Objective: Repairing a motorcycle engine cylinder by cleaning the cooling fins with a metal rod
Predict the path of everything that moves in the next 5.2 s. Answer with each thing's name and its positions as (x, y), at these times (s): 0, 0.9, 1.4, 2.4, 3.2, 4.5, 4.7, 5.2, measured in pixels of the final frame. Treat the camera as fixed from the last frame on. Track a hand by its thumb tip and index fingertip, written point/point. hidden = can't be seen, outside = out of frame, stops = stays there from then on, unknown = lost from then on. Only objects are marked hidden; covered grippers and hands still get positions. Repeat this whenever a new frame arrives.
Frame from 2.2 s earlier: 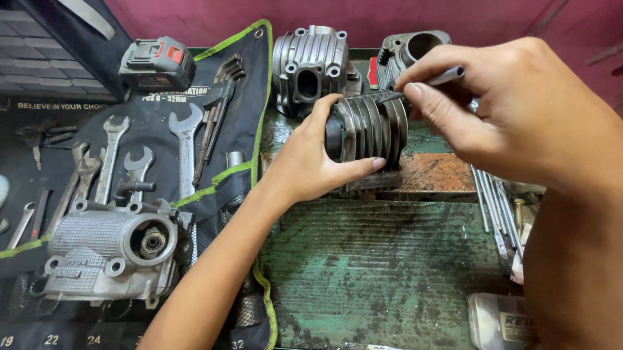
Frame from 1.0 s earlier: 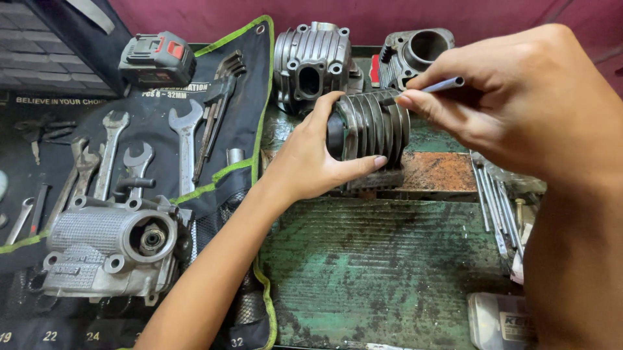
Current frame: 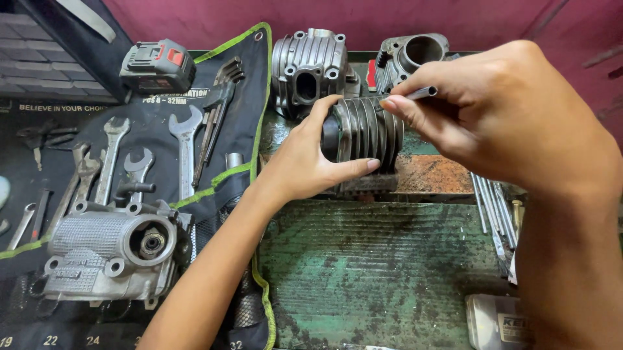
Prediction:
thin metal rod: (410, 96) (410, 98) (430, 90) (424, 86) (408, 94) (433, 80) (423, 90) (418, 92)
right hand: (389, 108)/(399, 108) (395, 111)/(382, 100) (381, 80)/(439, 107) (375, 80)/(381, 84) (378, 102)/(447, 119) (426, 87)/(411, 79) (422, 98)/(403, 92) (399, 101)/(400, 95)

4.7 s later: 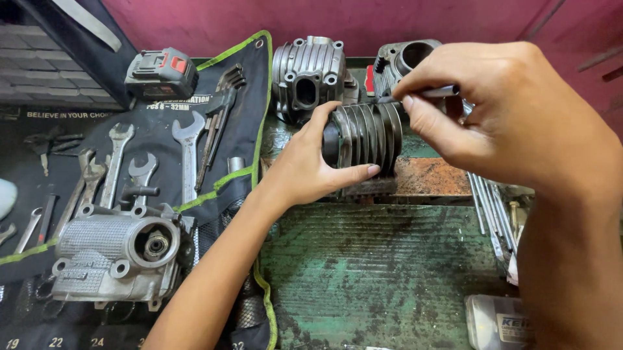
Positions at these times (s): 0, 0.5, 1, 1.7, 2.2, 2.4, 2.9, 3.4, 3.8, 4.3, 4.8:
thin metal rod: (417, 95) (412, 98) (421, 102) (431, 71) (418, 82) (420, 81) (405, 84) (412, 80) (421, 87) (417, 88) (416, 105)
right hand: (416, 103)/(398, 97) (394, 106)/(395, 100) (390, 101)/(396, 88) (414, 76)/(412, 76) (400, 85)/(399, 88) (398, 80)/(402, 90) (370, 92)/(395, 100) (360, 65)/(438, 102) (383, 78)/(421, 101) (386, 101)/(398, 103) (397, 111)/(427, 118)

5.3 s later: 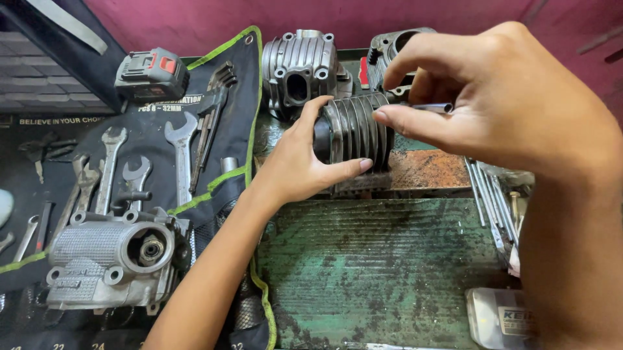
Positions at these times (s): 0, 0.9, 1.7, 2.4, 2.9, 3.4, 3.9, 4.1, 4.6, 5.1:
thin metal rod: (417, 108) (409, 80) (423, 65) (416, 58) (426, 74) (416, 69) (421, 81) (423, 75) (407, 83) (420, 77)
right hand: (383, 123)/(391, 95) (375, 82)/(388, 87) (387, 57)/(397, 72) (365, 51)/(393, 73) (404, 77)/(413, 100) (385, 61)/(425, 81) (414, 91)/(399, 92) (402, 83)/(412, 94) (376, 66)/(454, 94) (406, 83)/(407, 90)

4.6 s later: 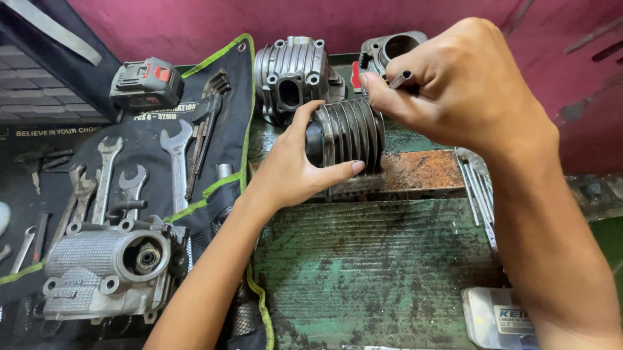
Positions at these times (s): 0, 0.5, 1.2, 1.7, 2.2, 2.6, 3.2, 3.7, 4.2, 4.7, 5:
thin metal rod: (393, 87) (406, 81) (411, 88) (405, 76) (449, 25) (412, 59) (410, 55) (407, 56) (404, 78) (401, 82) (417, 42)
right hand: (363, 71)/(438, 96) (392, 87)/(394, 93) (367, 85)/(393, 82) (382, 85)/(403, 85) (407, 17)/(417, 31) (383, 51)/(394, 66) (376, 43)/(408, 70) (374, 41)/(410, 75) (394, 88)/(389, 92) (388, 89)/(402, 98) (390, 36)/(412, 54)

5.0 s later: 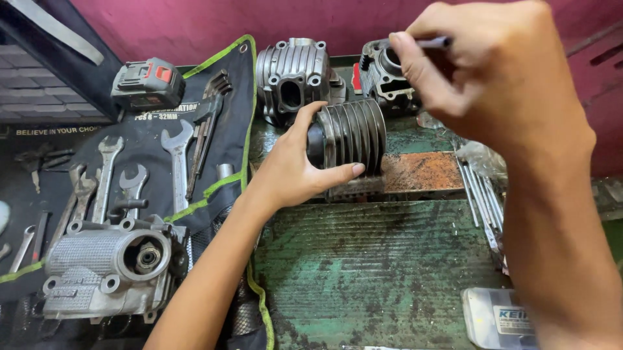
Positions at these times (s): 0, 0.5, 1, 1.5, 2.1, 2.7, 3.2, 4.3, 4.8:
thin metal rod: (419, 44) (398, 81) (392, 83) (394, 49) (412, 53) (406, 33) (406, 49) (396, 52) (346, 88)
left hand: (359, 170)/(326, 104) (359, 172)/(326, 105) (359, 172)/(326, 104) (357, 168)/(325, 103) (357, 168)/(323, 105) (358, 170)/(324, 105) (357, 171)/(323, 104) (360, 179)/(325, 109) (361, 183)/(326, 111)
right hand: (392, 38)/(414, 56) (381, 78)/(394, 92) (377, 93)/(374, 97) (368, 48)/(380, 56) (390, 45)/(403, 69) (389, 22)/(390, 43) (387, 38)/(398, 62) (381, 28)/(387, 54) (331, 96)/(335, 85)

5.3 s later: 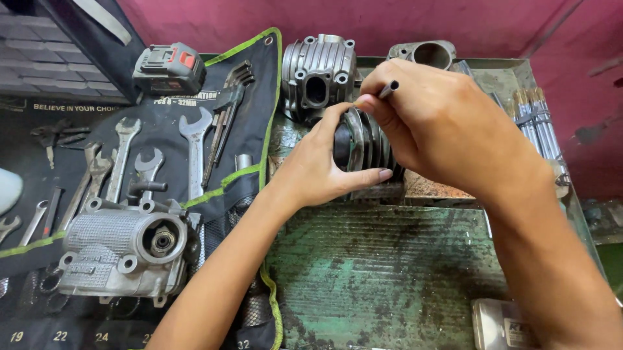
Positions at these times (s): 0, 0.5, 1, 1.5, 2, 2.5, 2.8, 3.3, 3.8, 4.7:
thin metal rod: (380, 98) (400, 88) (396, 85) (395, 91) (389, 94) (389, 84) (405, 75) (403, 80) (392, 87) (398, 88)
right hand: (365, 100)/(370, 98) (380, 87)/(387, 78) (379, 86)/(385, 82) (379, 95)/(377, 89) (369, 96)/(373, 96) (359, 85)/(415, 104) (383, 77)/(402, 70) (383, 77)/(392, 76) (371, 87)/(387, 90) (372, 81)/(404, 91)

